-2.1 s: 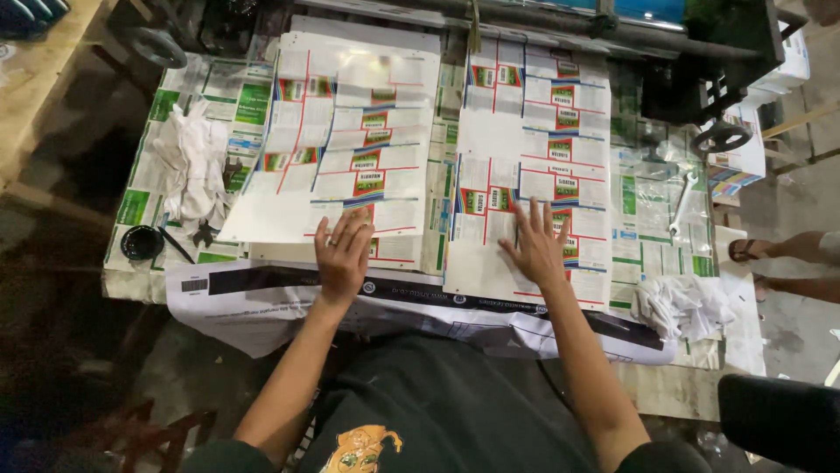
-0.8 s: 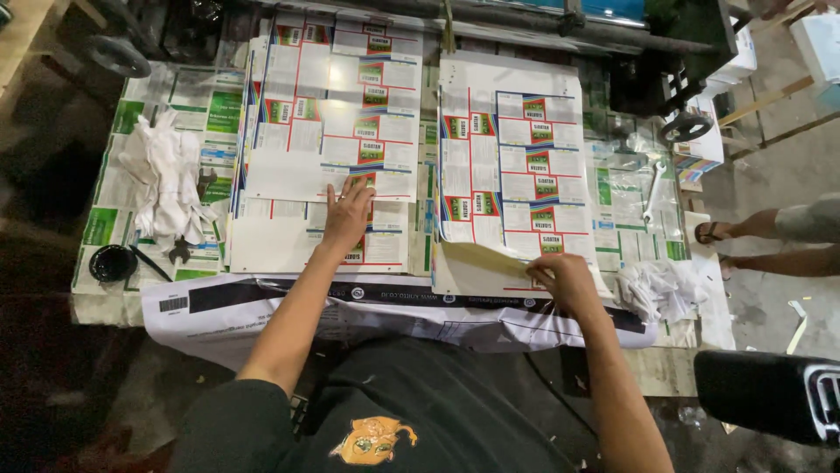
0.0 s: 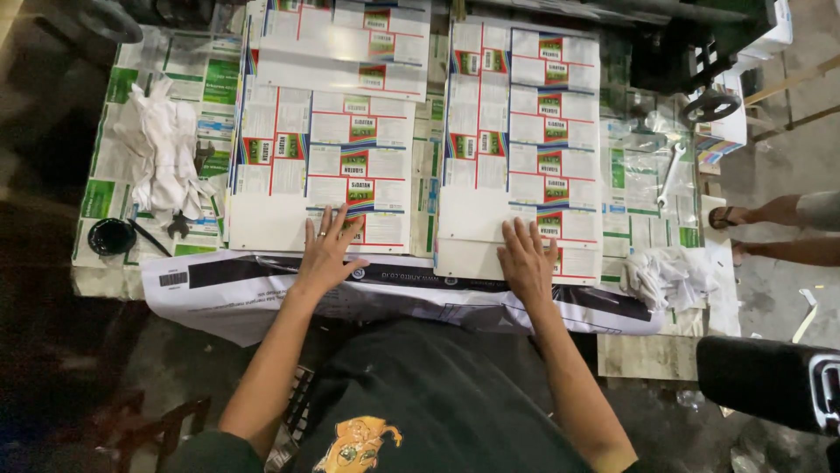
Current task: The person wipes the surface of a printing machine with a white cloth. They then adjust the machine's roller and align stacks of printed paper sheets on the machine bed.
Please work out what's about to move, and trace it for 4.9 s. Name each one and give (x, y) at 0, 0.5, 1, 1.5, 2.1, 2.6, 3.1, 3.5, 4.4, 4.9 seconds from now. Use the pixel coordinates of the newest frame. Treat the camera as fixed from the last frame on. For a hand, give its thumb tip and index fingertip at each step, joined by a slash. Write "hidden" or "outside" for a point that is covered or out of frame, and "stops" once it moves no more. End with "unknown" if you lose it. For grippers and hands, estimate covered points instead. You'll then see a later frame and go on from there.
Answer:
printed carton sheet: (520, 134) (533, 104) (536, 44) (536, 44) (536, 44) hidden hidden hidden hidden hidden
printed carton sheet: (325, 168) (329, 138) (329, 121) (332, 90) (330, 75) (325, 39) (325, 39) (325, 39) hidden hidden
printed carton sheet: hidden hidden (524, 206) (531, 169) (528, 144) (526, 162) (521, 127) (525, 107) (535, 44) (535, 44)
printed carton sheet: hidden hidden hidden hidden hidden (313, 176) (313, 176) (318, 142) (331, 115) (332, 94)
printed carton sheet: hidden hidden hidden hidden hidden hidden hidden hidden (519, 189) (527, 162)
left hand: (367, 262)/(362, 217) (359, 244)/(360, 222) (357, 229)/(358, 221) (359, 204)/(367, 183) (364, 179)/(373, 160) (372, 196)/(373, 165) (359, 257)/(361, 218) (350, 244)/(357, 226) (365, 233)/(371, 208) (371, 205)/(378, 181)
right hand: (503, 248)/(507, 223) (501, 206)/(513, 173) (496, 226)/(512, 185) (520, 275)/(514, 249) (567, 243)/(561, 225) (533, 280)/(523, 253) (507, 244)/(519, 209) (509, 216)/(520, 182) (508, 294)/(512, 249) (540, 279)/(528, 259)

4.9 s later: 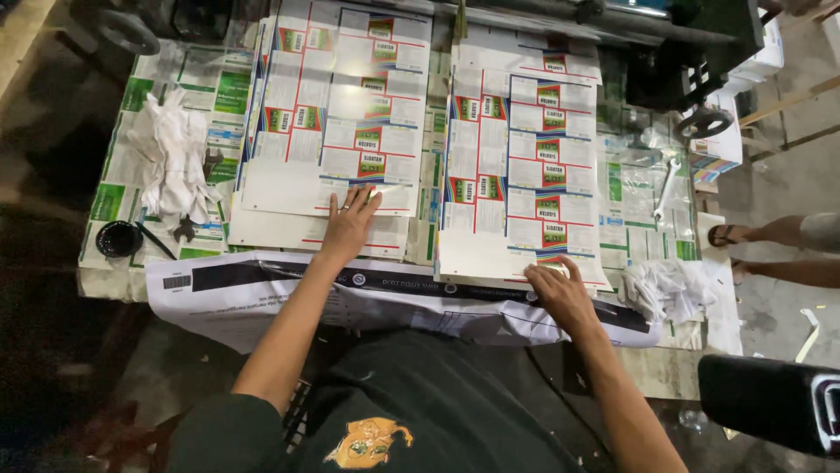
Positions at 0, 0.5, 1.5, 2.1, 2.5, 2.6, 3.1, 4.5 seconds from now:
printed carton sheet: (339, 110) (340, 95) (363, 32) (363, 32) hidden hidden hidden hidden
printed carton sheet: (522, 176) (523, 144) (521, 154) (534, 120) (541, 97) (537, 72) (537, 72) hidden
printed carton sheet: hidden hidden (325, 169) (333, 136) (340, 135) (337, 124) (333, 126) (344, 39)
printed carton sheet: hidden hidden hidden hidden (533, 207) (533, 207) (533, 207) (524, 153)
left hand: (373, 218)/(379, 194) (376, 193)/(381, 168) (370, 262)/(370, 226) (365, 242)/(363, 235) (364, 221)/(364, 213) (364, 214)/(365, 209) (368, 244)/(376, 226) (377, 193)/(381, 165)
right hand: (537, 290)/(525, 270) (558, 245)/(557, 242) (520, 262)/(513, 237) (528, 206)/(523, 185) (527, 189)/(527, 165) (523, 205)/(527, 177) (510, 291)/(509, 257) (540, 261)/(537, 240)

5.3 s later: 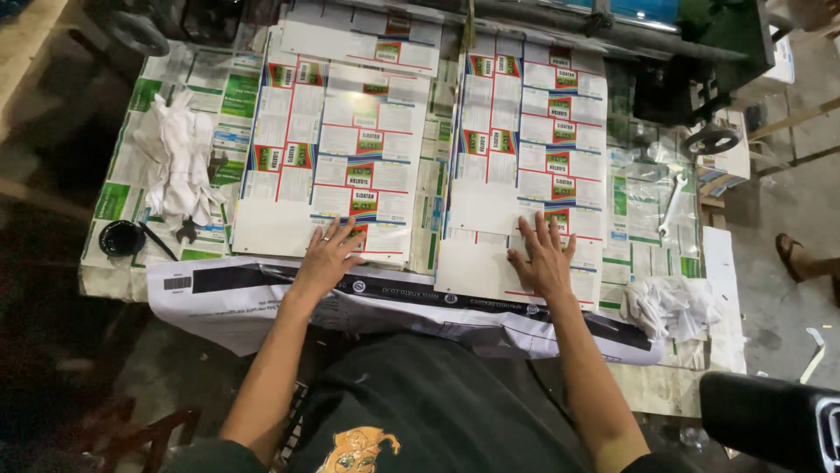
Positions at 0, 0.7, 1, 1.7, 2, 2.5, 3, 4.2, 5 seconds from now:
printed carton sheet: (530, 137) (535, 118) (541, 67) (541, 67) (541, 67) hidden hidden hidden hidden
printed carton sheet: (333, 160) (337, 147) (334, 133) (345, 114) (343, 102) (346, 86) (353, 66) hidden hidden
printed carton sheet: hidden hidden (529, 204) (529, 204) (525, 170) (543, 162) (521, 162) (542, 91) (542, 91)
printed carton sheet: hidden hidden hidden hidden hidden hidden (330, 186) (343, 142) (349, 115)
printed carton sheet: hidden hidden hidden hidden hidden hidden hidden (525, 230) (526, 188)
left hand: (362, 261)/(363, 235) (355, 244)/(360, 231) (355, 239)/(366, 222) (371, 218)/(380, 201) (374, 208)/(382, 193) (365, 191)/(384, 159) (373, 255)/(369, 217) (359, 230)/(363, 206) (373, 224)/(384, 207)
right hand: (509, 251)/(522, 219) (512, 213)/(524, 180) (499, 242)/(515, 200) (520, 298)/(514, 266) (531, 281)/(524, 267) (590, 232)/(586, 216) (508, 281)/(515, 253) (504, 211)/(525, 181) (530, 298)/(520, 272)

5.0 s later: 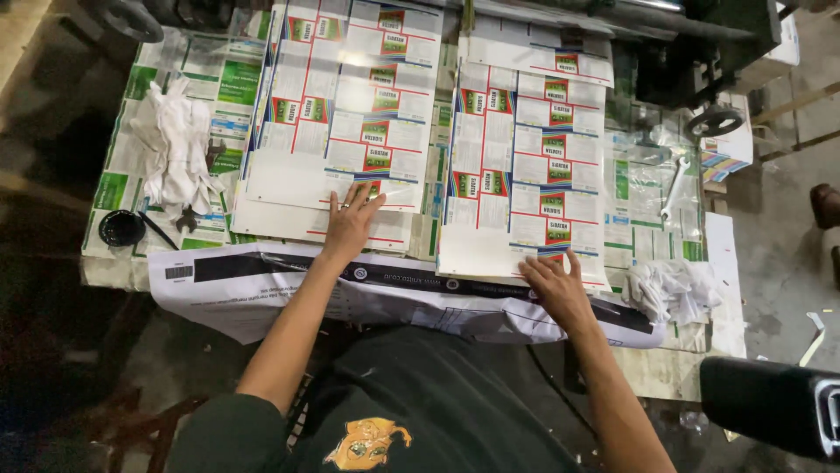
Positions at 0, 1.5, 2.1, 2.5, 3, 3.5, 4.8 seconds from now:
printed carton sheet: (346, 102) (355, 28) hidden hidden hidden hidden hidden
printed carton sheet: (528, 176) (528, 124) (531, 120) (525, 115) (532, 109) (548, 84) hidden
printed carton sheet: (315, 226) (341, 103) (367, 22) (367, 22) (367, 22) hidden hidden
printed carton sheet: hidden (333, 159) (333, 159) (333, 159) (346, 129) (356, 126) (351, 104)
left hand: (372, 214)/(383, 197) (379, 219)/(365, 191) (381, 231)/(368, 195) (363, 268)/(362, 225) (349, 240)/(358, 223) (358, 242)/(370, 219) (369, 189)/(378, 166)
right hand: (531, 288)/(521, 262) (503, 247)/(519, 213) (505, 243)/(520, 211) (503, 240)/(518, 206) (507, 215)/(522, 184) (503, 293)/(518, 238) (483, 336)/(485, 310)

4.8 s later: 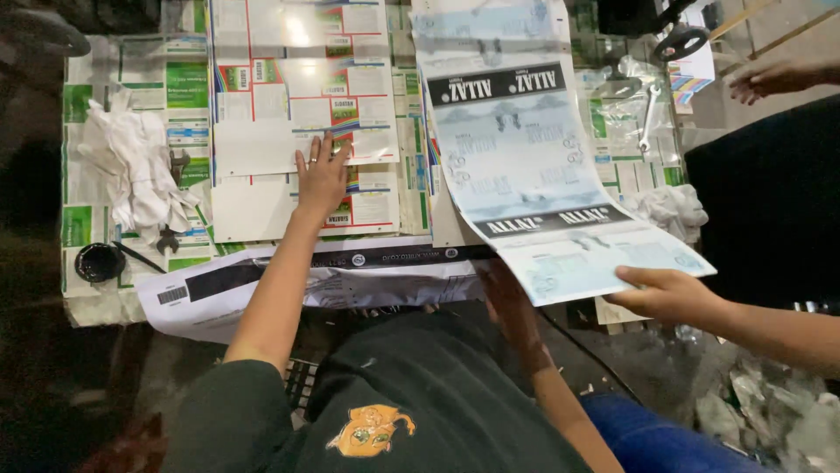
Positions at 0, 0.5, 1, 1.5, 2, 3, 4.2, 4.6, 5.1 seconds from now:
printed carton sheet: (304, 79) (305, 59) (305, 31) hidden hidden hidden hidden hidden hidden
printed carton sheet: (302, 205) (302, 205) (302, 205) (302, 128) (311, 126) (305, 123) (303, 50) (299, 13) (299, 13)
printed carton sheet: (522, 183) (522, 183) (522, 183) (522, 183) (522, 183) (524, 127) (506, 118) stops
left hand: (343, 169)/(347, 143) (341, 138)/(342, 110) (354, 245)/(358, 197) (337, 206)/(338, 200) (344, 237)/(353, 214) (342, 237)/(352, 214) (343, 152)/(348, 132) (347, 162)/(347, 141) (364, 249)/(352, 214)
right hand: (484, 295)/(482, 270) (498, 311)/(497, 290) (499, 304)/(496, 285) (498, 302)/(497, 285) (516, 273)/(519, 258) (561, 205)/(558, 198) (530, 255)/(521, 231) (528, 248)/(518, 224) (505, 260)/(509, 231)

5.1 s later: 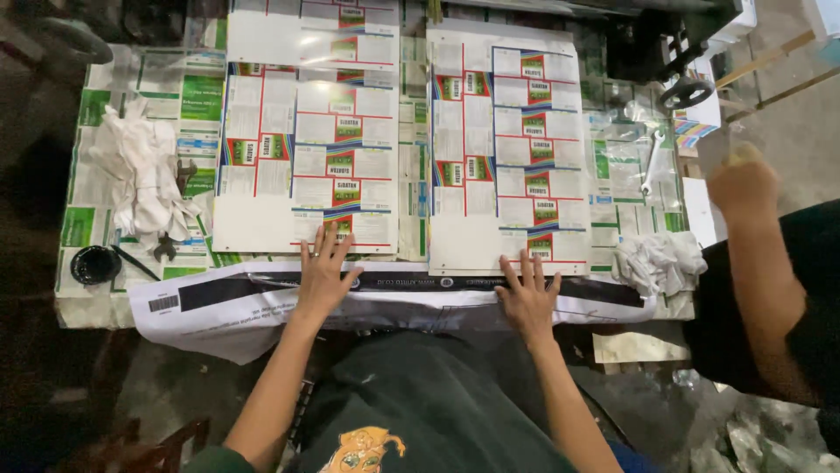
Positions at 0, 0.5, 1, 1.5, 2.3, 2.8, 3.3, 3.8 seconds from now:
printed carton sheet: (507, 150) (518, 131) (522, 106) (526, 96) (523, 47) (523, 47) hidden hidden
printed carton sheet: (307, 158) (307, 158) (307, 158) (353, 137) (349, 139) (332, 126) (329, 97) (328, 72)
printed carton sheet: hidden hidden hidden (567, 209) (567, 209) (541, 166) (541, 147) (536, 115)
left hand: (361, 267)/(351, 232) (357, 268)/(352, 233) (343, 257)/(340, 226) (332, 247)/(338, 225) (345, 263)/(350, 233) (351, 231)/(353, 205) (357, 201)/(357, 175) (359, 176)/(357, 151)
right hand: (500, 284)/(505, 255) (495, 265)/(507, 228) (497, 234)/(508, 196) (496, 216)/(508, 179) (504, 277)/(508, 226) (530, 255)/(522, 248) (536, 242)/(532, 237) (542, 241)/(542, 238)

